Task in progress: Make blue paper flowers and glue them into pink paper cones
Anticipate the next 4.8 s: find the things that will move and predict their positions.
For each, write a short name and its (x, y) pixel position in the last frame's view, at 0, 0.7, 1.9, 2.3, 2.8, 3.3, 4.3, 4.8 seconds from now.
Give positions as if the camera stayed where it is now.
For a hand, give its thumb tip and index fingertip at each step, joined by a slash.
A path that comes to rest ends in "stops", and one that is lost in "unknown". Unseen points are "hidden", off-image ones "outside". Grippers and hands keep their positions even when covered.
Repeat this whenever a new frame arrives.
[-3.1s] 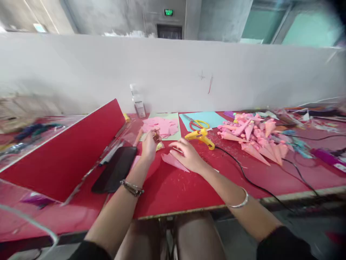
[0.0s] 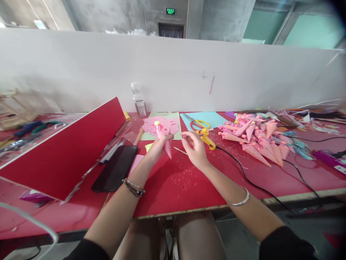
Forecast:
pink paper cone with swirl top: hidden (170, 141) (170, 136) (166, 136) (163, 135) (164, 135) stops
right hand: (184, 140)/(180, 133) (180, 145)/(177, 142) (181, 143)/(177, 142) (182, 140)/(179, 141) (183, 142)/(181, 139) (185, 139)/(179, 137) stops

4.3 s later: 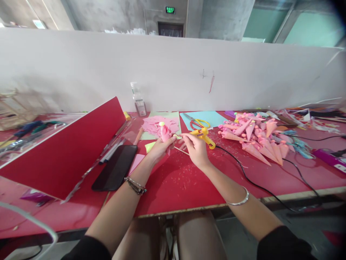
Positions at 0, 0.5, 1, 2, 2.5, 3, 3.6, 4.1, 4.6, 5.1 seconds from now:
pink paper cone with swirl top: (165, 136) (166, 135) (170, 137) (174, 141) (176, 146) (176, 145) (176, 144) (174, 141) stops
small yellow clay ball: (162, 123) (163, 124) (169, 127) (177, 130) (179, 133) (179, 133) (177, 133) (174, 129) stops
left hand: (177, 137)/(176, 138) (177, 137)/(174, 140) (180, 140)/(176, 146) (183, 149)/(180, 149) (184, 158)/(185, 155) (185, 153)/(183, 155) (186, 154)/(186, 156) (183, 149)/(182, 147) stops

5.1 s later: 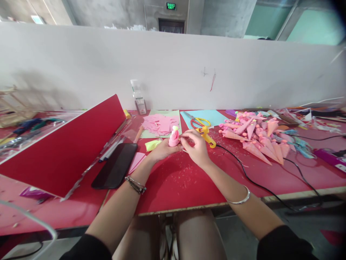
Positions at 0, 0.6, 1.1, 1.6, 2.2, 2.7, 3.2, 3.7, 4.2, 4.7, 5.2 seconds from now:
pink paper cone with swirl top: (174, 139) (172, 137) (167, 134) (168, 134) (165, 133) (167, 133) (168, 134) stops
small yellow clay ball: (175, 128) (173, 126) (162, 121) (166, 122) (162, 122) (164, 121) (165, 122) (168, 123) stops
left hand: (184, 147)/(184, 144) (183, 144)/(184, 141) (178, 137)/(176, 140) (179, 138)/(176, 142) (177, 136)/(179, 135) (179, 138)/(181, 138) (180, 139)/(182, 137) (181, 140)/(181, 140) stops
right hand: (183, 139)/(180, 137) (184, 137)/(182, 134) (180, 141)/(176, 137) (181, 140)/(177, 140) (186, 135)/(183, 137) (183, 138)/(184, 137) (187, 135)/(182, 132) (189, 134)/(182, 128) (188, 135)/(182, 132) (187, 135)/(180, 135) (186, 135)/(181, 136)

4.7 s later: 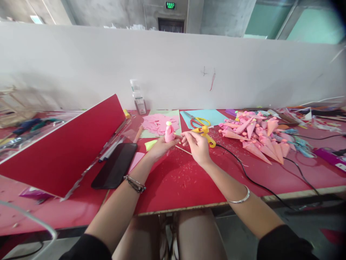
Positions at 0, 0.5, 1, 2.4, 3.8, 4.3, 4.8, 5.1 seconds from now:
pink paper cone with swirl top: (170, 134) (170, 135) (170, 135) (171, 135) (174, 138) stops
small yellow clay ball: (169, 123) (169, 123) (169, 124) (170, 124) (176, 128) stops
left hand: (181, 141)/(183, 139) (181, 140)/(182, 140) (181, 141)/(182, 140) (181, 141)/(183, 140) (182, 145)/(182, 146) stops

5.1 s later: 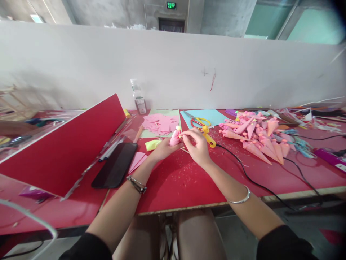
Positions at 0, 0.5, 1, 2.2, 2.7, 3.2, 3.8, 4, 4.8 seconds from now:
pink paper cone with swirl top: (175, 138) (169, 133) stops
small yellow clay ball: (178, 128) (167, 121) (168, 122) (160, 122) (161, 122) (162, 122) stops
left hand: (183, 145)/(183, 145) (180, 137)/(181, 137) (181, 138)/(180, 139) (178, 136)/(179, 138) (179, 136)/(179, 141) (180, 136)/(179, 141) (180, 137)/(179, 140) (180, 138)/(179, 140) (180, 137)/(178, 142)

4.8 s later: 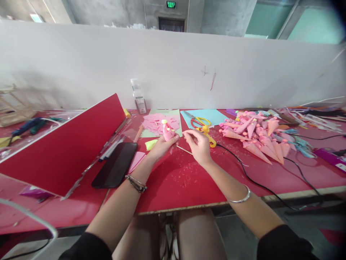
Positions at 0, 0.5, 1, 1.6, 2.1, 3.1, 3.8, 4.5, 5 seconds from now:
pink paper cone with swirl top: (168, 134) (170, 134) (173, 134) (173, 135) (178, 140) (176, 139) (176, 139) (175, 137) (173, 132)
small yellow clay ball: (164, 121) (167, 124) (176, 122) (176, 124) (186, 133) hidden hidden (182, 129) (175, 121)
left hand: (180, 137)/(178, 142) (180, 140)/(183, 138) (182, 140)/(182, 139) (181, 141)/(180, 141) (180, 144)/(178, 144) (178, 142)/(177, 142) (178, 142)/(177, 142) (178, 141)/(177, 140) (180, 136)/(181, 139)
right hand: (187, 134)/(182, 134) (187, 134)/(183, 135) (186, 135)/(183, 134) (187, 134)/(183, 131) (187, 135)/(185, 132) (184, 136)/(180, 134) (184, 137)/(180, 135) (188, 134)/(184, 131) (179, 141)/(179, 135)

